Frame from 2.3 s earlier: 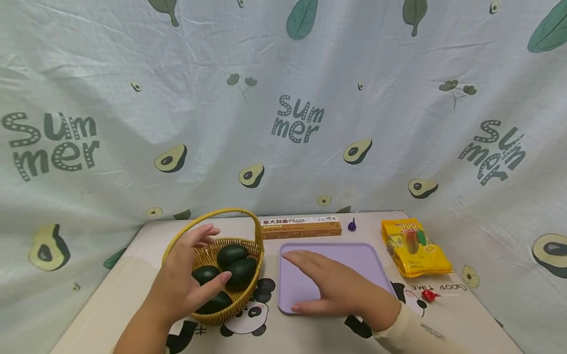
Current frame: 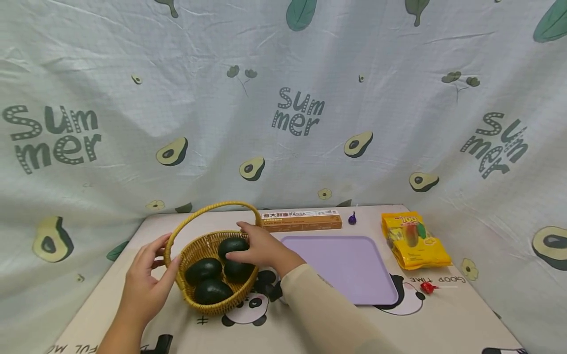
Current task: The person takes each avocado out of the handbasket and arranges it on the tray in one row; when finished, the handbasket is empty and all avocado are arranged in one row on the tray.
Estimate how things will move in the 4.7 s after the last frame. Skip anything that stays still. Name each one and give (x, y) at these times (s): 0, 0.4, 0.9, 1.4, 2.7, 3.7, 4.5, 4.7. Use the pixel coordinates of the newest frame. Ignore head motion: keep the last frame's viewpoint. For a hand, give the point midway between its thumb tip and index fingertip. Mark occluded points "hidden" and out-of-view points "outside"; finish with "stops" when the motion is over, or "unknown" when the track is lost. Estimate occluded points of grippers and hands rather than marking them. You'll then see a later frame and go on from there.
dark green avocado: (233, 247) (233, 247) (224, 248) (223, 251) (220, 247) (220, 239) (222, 238) (229, 240)
right hand: (228, 238) (223, 234) (219, 237) (215, 246) (214, 247) (215, 237) (215, 229) (219, 229)

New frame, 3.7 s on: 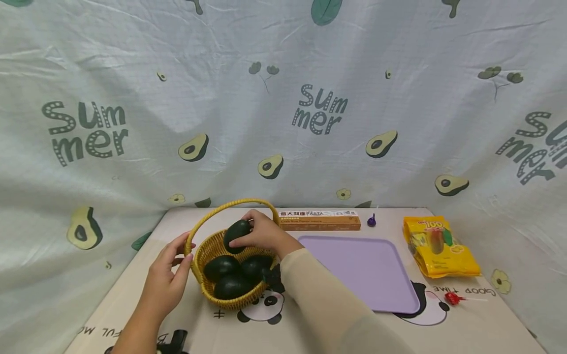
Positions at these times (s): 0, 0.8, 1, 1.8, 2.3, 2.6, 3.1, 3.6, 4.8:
dark green avocado: (237, 236) (241, 237) (247, 239) (259, 247) (265, 251) (272, 252) (281, 252) (292, 252) (305, 266)
right hand: (232, 233) (233, 226) (237, 225) (245, 247) (251, 253) (257, 252) (271, 251) (282, 252) (295, 265)

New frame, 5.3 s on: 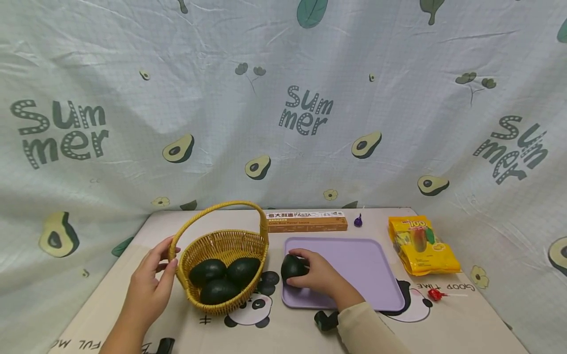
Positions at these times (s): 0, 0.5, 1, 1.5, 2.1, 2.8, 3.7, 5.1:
right hand: (285, 266) (284, 259) (276, 247) (265, 243) (254, 247) (238, 251) (223, 259) (227, 272)

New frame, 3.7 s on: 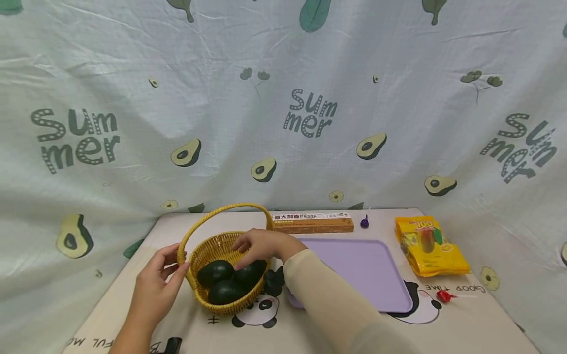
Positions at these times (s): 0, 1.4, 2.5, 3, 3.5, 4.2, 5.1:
dark green avocado: (251, 271) (248, 275) (243, 255) (240, 253) (239, 247) (242, 245) (251, 258)
right hand: (230, 260) (234, 273) (227, 256) (227, 256) (226, 249) (234, 241) (239, 257)

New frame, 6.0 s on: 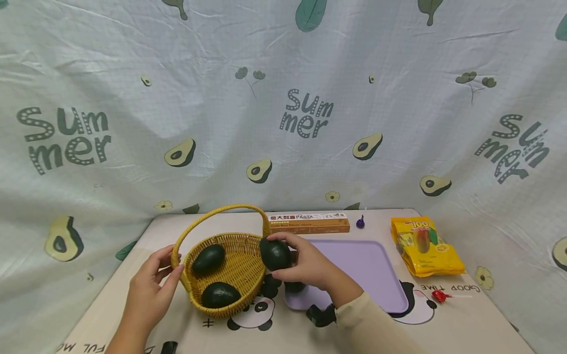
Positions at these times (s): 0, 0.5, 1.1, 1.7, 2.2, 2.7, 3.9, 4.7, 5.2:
dark green avocado: (276, 255) (288, 251) (306, 251) (315, 259) (318, 265) (319, 268) stops
right hand: (266, 257) (279, 252) (297, 252) (306, 256) (311, 262) (311, 266) (312, 257) (292, 247) (275, 247)

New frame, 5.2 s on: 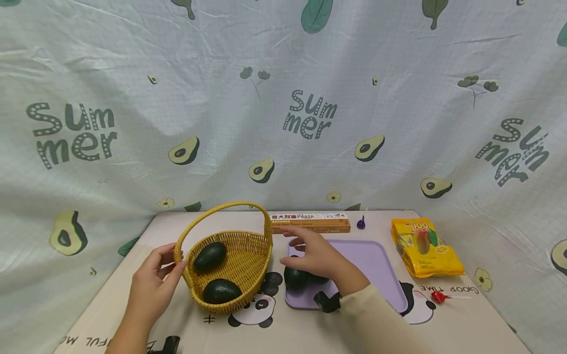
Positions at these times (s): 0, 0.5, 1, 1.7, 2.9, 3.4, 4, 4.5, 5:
right hand: (276, 245) (260, 246) (247, 247) (233, 256) (215, 274) (213, 282) (204, 287) (208, 291) (211, 283)

